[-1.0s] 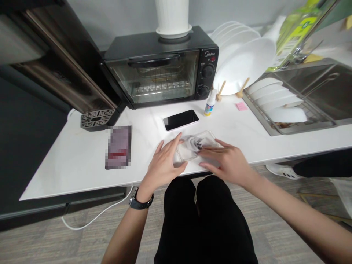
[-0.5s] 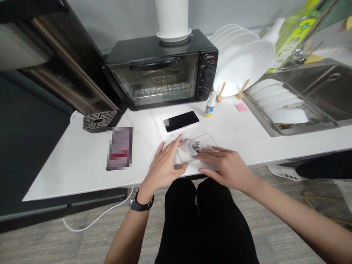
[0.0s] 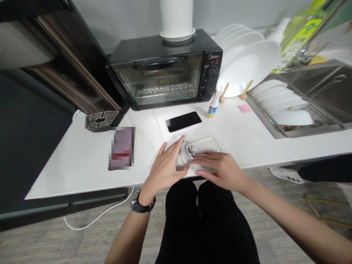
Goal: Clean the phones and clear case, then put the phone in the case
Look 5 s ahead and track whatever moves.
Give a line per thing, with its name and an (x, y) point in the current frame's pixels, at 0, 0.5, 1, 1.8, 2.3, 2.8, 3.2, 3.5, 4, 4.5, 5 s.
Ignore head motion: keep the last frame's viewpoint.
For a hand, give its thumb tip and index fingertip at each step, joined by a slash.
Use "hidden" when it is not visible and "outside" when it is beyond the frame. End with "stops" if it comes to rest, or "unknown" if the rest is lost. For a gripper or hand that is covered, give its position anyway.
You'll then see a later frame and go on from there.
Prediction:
light grey cleaning cloth: (190, 153) (200, 150) (191, 158) (186, 157) (198, 153) (191, 156) (195, 152) (196, 157) (211, 155) (186, 158) (196, 156)
right hand: (195, 175)/(190, 165) (211, 166)/(201, 154) (203, 177)/(192, 162) (196, 178)/(187, 161) (205, 159)/(203, 151) (201, 175)/(194, 160) (198, 171)/(195, 152) (197, 187)/(192, 160) (209, 174)/(202, 152) (185, 182)/(175, 159) (203, 154)/(201, 146)

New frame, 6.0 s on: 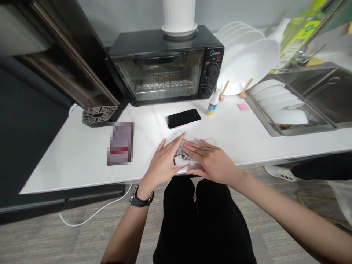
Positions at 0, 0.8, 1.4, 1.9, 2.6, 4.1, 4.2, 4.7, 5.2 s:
light grey cleaning cloth: (186, 155) (204, 153) (184, 162) (241, 137) (199, 146) (210, 144) (191, 152) (181, 158) (187, 153)
left hand: (187, 162)/(185, 133) (189, 162)/(185, 132) (181, 160)/(182, 131) (182, 150)/(183, 136) (181, 155)/(188, 156) (183, 155)/(188, 158) (180, 156)/(183, 165) stops
right hand: (185, 175)/(181, 149) (205, 168)/(205, 148) (191, 164)/(182, 161) (250, 140)/(243, 137) (210, 151)/(201, 135) (200, 157)/(199, 137) (189, 166)/(187, 145) (185, 172)/(180, 148) (187, 169)/(186, 145)

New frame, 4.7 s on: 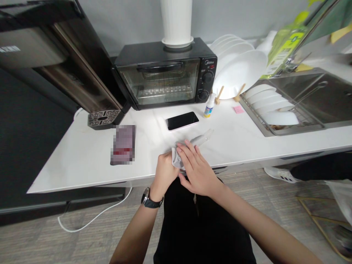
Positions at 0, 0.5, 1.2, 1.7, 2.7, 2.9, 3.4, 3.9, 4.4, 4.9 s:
clear phone case: (194, 144) (193, 143) (195, 145) (195, 148) (195, 143) (193, 141) (189, 133) (188, 137) (191, 137) (187, 139)
light grey cleaning cloth: (180, 156) (186, 152) (185, 155) (208, 139) (198, 143) (184, 151) (195, 133) (189, 133) (189, 134) (185, 138)
left hand: (179, 156)/(181, 163) (180, 156)/(182, 164) (179, 156)/(181, 164) (183, 155)/(187, 156) (182, 154)/(184, 160) (180, 153)/(179, 162) (188, 140)/(190, 136) (189, 143)/(191, 142) (187, 143)/(188, 149) (184, 145)/(187, 147)
right hand: (184, 170)/(179, 147) (186, 167)/(185, 144) (180, 177)/(183, 147) (190, 161)/(201, 133) (187, 164)/(194, 135) (185, 167)/(184, 142) (199, 137)/(194, 143) (204, 128)/(191, 120) (198, 129)/(189, 123) (197, 133)/(187, 128)

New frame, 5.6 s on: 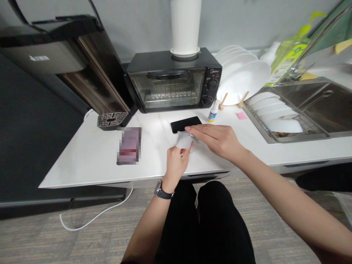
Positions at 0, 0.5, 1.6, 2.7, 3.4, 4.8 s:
clear phone case: (190, 142) (193, 141) (203, 146) (204, 146) (203, 149) (197, 151)
light grey cleaning cloth: (185, 139) (194, 137) (226, 140) (193, 149) (189, 155) (209, 153)
left hand: (190, 146)/(189, 153) (191, 146)/(191, 151) (192, 152)/(194, 150) (187, 153)/(189, 160) (186, 155)/(190, 162) (192, 154)/(197, 153)
right hand: (203, 134)/(191, 131) (200, 132)/(198, 130) (228, 139)/(224, 128) (197, 160)/(185, 146) (197, 159)/(193, 141) (201, 160)/(210, 138)

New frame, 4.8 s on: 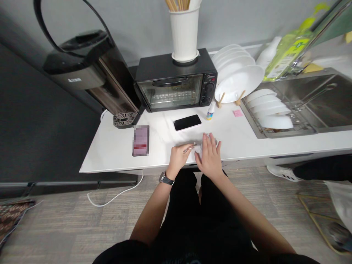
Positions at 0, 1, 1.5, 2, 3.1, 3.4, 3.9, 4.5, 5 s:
clear phone case: (195, 146) (202, 145) (200, 144) (199, 144) (197, 145) (200, 146) (200, 146) (198, 144) (197, 146)
light grey cleaning cloth: (203, 148) (195, 148) (192, 146) (197, 145) (206, 138) (217, 135) (218, 137) (201, 141) (201, 142)
right hand: (197, 153)/(204, 136) (189, 161)/(192, 142) (189, 160)/(191, 141) (190, 160)/(192, 141) (196, 155)/(200, 137) (207, 150)/(211, 134) (204, 151)/(213, 136) (186, 162)/(196, 142) (188, 159)/(197, 141)

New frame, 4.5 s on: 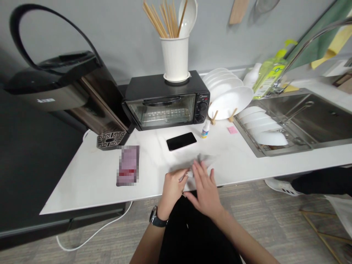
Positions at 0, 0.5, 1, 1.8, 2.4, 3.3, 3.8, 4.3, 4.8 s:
light grey cleaning cloth: (199, 165) (200, 166) (209, 164) (203, 167) (215, 157) (195, 159) (196, 160) (191, 158) (189, 160)
left hand: (185, 173)/(191, 177) (186, 173)/(190, 177) (188, 174)/(194, 175) (187, 173)/(193, 175) (189, 172)/(192, 170) (191, 168)/(194, 167) (189, 168)/(197, 167) (186, 165)/(194, 167) (188, 167)/(194, 169)
right hand: (184, 191)/(194, 167) (186, 188)/(194, 165) (194, 184)/(201, 164) (195, 180)/(199, 162) (211, 169)/(207, 154) (202, 165)/(198, 155) (206, 170)/(196, 160) (199, 170)/(189, 161) (200, 170)/(189, 159)

